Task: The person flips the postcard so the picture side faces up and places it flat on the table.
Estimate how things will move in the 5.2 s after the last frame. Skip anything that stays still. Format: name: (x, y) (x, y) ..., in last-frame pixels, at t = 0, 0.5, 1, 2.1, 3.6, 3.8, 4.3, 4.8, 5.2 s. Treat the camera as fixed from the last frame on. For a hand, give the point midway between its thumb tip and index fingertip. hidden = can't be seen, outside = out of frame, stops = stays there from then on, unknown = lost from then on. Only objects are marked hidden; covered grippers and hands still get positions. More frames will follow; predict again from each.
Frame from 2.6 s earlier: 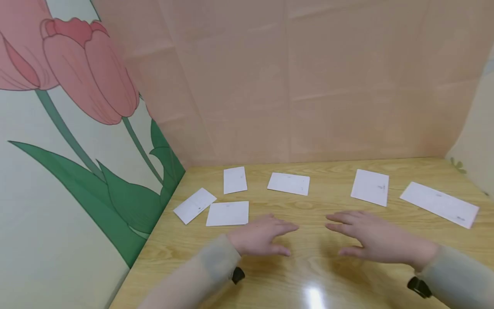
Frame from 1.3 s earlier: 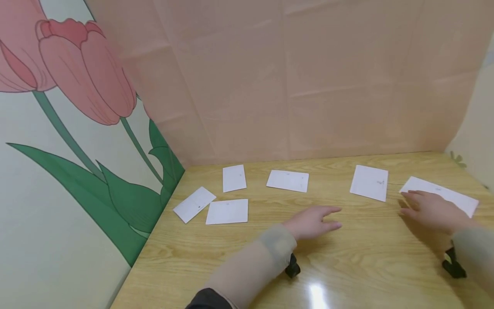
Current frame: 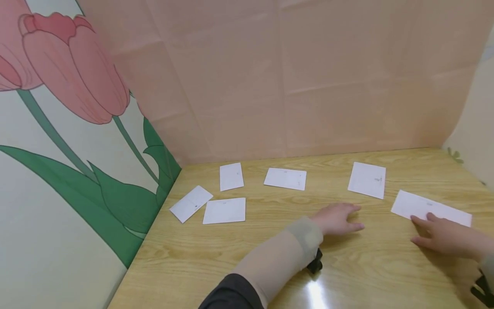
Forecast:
postcard with red front and white back: hidden (425, 222) (394, 225) (324, 220) (302, 229) stops

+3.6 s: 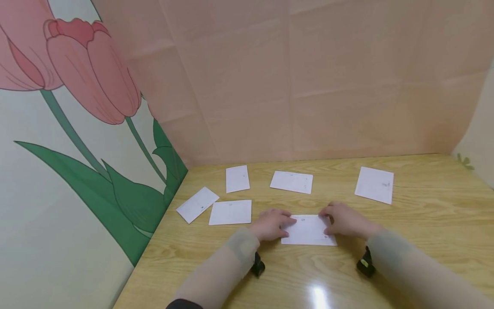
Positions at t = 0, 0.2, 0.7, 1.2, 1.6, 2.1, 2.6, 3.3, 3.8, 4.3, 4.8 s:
postcard with red front and white back: (308, 230) (308, 230) (307, 231) (307, 231) (307, 230) (307, 220) (305, 210) (303, 220) (303, 223) stops
left hand: (303, 229) (301, 227) (298, 225) (297, 225) (296, 223) (294, 208) (293, 210) (293, 228) (296, 238) (296, 243) (299, 245)
right hand: (330, 226) (330, 225) (330, 225) (331, 225) (331, 223) (333, 210) (334, 209) (335, 231) (334, 237) (329, 240) (305, 244)

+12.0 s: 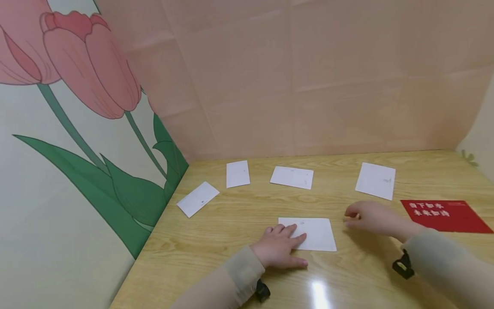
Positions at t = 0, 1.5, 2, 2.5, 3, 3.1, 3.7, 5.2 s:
postcard with dark green front and white back: (306, 233) (306, 234) (307, 234) (307, 233) (307, 232) (307, 232) (306, 229) (302, 221)
left hand: (318, 249) (300, 227) (300, 226) (299, 226) (298, 227) (298, 227) (296, 216) (294, 232)
right hand: (355, 223) (330, 227) (330, 227) (330, 226) (329, 226) (329, 226) (332, 217) (335, 231)

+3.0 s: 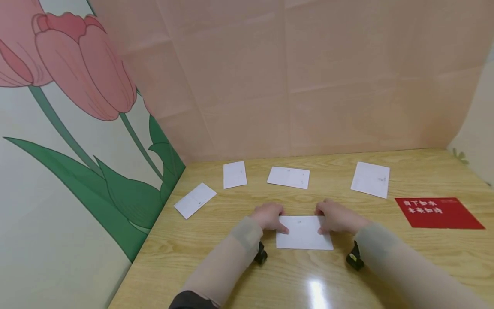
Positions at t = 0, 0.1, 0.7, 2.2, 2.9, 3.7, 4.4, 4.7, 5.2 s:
postcard with dark green front and white back: (304, 232) (304, 232) (303, 228) (299, 221) (298, 224) (299, 226) stops
left hand: (295, 226) (295, 226) (292, 216) (291, 231) (292, 240) (296, 238) (297, 237) (297, 237) (299, 228)
right hand: (326, 225) (326, 225) (328, 216) (331, 230) (331, 238) (330, 241) (322, 233) stops

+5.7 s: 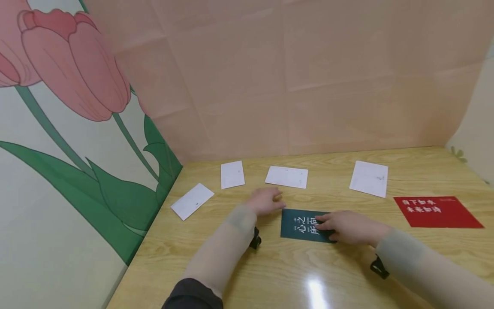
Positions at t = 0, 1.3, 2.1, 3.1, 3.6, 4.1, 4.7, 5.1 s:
postcard with dark green front and white back: (307, 225) (308, 225) (322, 221) (325, 207) (318, 198) (310, 190) (297, 182) (296, 176)
white postcard: (287, 177) (283, 180) (274, 187) (269, 209) (272, 217) (280, 225) (296, 230) (301, 232)
left hand: (294, 199) (287, 192) (278, 200) (271, 226) (273, 237) (283, 248) (300, 256) (306, 261)
right hand: (330, 234) (331, 234) (346, 235) (345, 225) (336, 211) (325, 204) (305, 195) (302, 187)

